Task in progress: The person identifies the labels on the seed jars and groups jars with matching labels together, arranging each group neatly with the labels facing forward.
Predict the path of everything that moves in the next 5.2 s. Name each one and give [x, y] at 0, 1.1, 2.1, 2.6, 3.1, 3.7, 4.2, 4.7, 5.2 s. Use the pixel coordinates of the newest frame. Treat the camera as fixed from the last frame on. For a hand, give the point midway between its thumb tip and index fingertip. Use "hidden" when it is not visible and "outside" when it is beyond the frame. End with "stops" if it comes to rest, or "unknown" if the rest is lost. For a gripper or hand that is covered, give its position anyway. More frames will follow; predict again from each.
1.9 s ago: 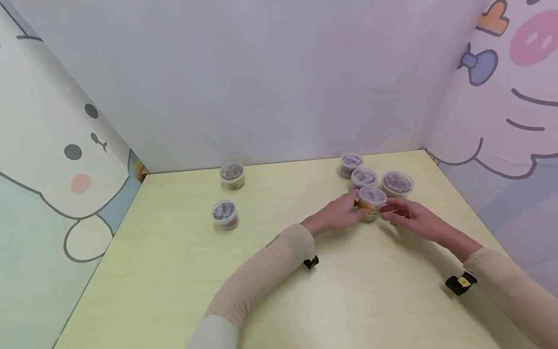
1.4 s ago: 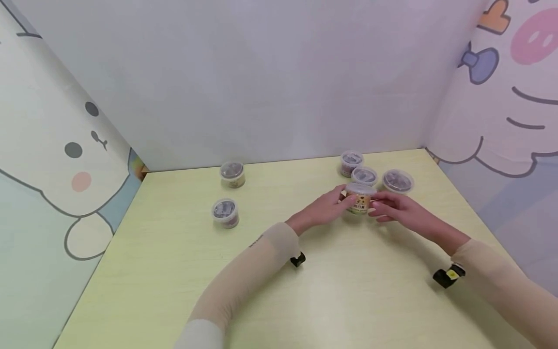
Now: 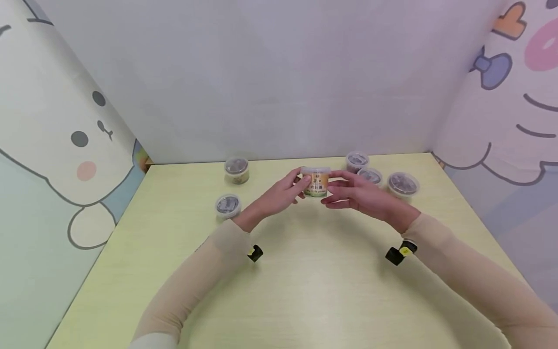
small seed jar with orange label: [316, 181] [294, 179] [294, 184] [294, 184] [292, 185] [286, 178] [272, 161] [261, 162] [261, 165]
left hand: [313, 176] [290, 176] [291, 179] [292, 181] [289, 182] [281, 176] [264, 165] [255, 163] [254, 164]
right hand: [329, 184] [305, 180] [303, 180] [303, 179] [301, 179] [294, 170] [275, 156] [262, 160] [260, 164]

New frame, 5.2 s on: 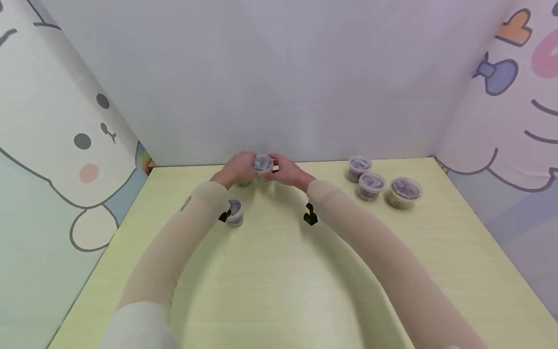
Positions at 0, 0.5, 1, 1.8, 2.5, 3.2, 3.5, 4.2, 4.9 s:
left hand: [256, 167] [254, 171] [253, 171] [253, 171] [253, 168] [330, 173] [356, 183] [367, 185] [367, 187]
right hand: [263, 167] [262, 170] [263, 170] [265, 166] [271, 166] [361, 177] [386, 183] [384, 183] [381, 186]

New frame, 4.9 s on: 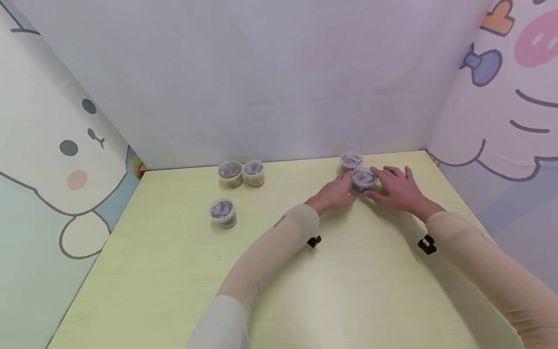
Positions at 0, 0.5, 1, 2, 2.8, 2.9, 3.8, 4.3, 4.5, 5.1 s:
small seed jar with purple label: [364, 180] [363, 180] [363, 180] [346, 166] [312, 181] [308, 183] [298, 196] stops
left hand: [357, 183] [356, 183] [357, 183] [338, 164] [302, 177] [298, 179] [291, 193] stops
right hand: [372, 182] [372, 182] [372, 181] [352, 164] [318, 175] [315, 178] [309, 194] [311, 190] stops

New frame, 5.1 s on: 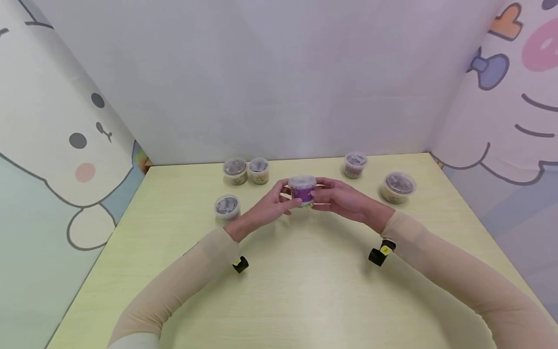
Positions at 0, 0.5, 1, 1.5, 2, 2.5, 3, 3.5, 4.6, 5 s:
small seed jar with purple label: [303, 191] [301, 189] [301, 189] [299, 190] [297, 189] [296, 191] [294, 194] [294, 194] [277, 196] [264, 200]
left hand: [299, 191] [297, 188] [295, 188] [292, 190] [289, 188] [288, 187] [287, 187] [286, 188] [267, 193] [256, 198]
right hand: [311, 187] [314, 183] [311, 183] [307, 184] [309, 181] [307, 183] [306, 187] [305, 187] [282, 192] [266, 198]

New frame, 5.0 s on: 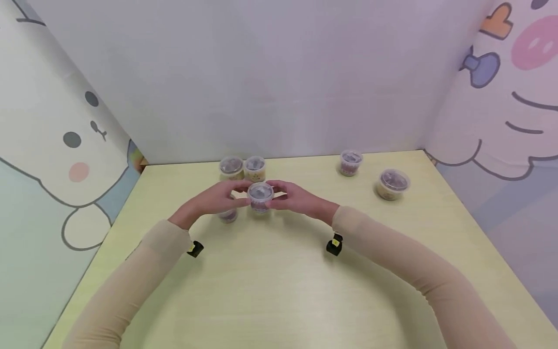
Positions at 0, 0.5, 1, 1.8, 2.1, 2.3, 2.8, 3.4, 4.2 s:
small seed jar with purple label: [261, 198] [252, 204] stops
left hand: [253, 196] [241, 203] [240, 206] [240, 207] [241, 207] [239, 203] [248, 200] [303, 184] [336, 167]
right hand: [263, 196] [256, 200] [254, 202] [253, 203] [254, 203] [254, 203] [273, 195] [340, 164] [367, 161]

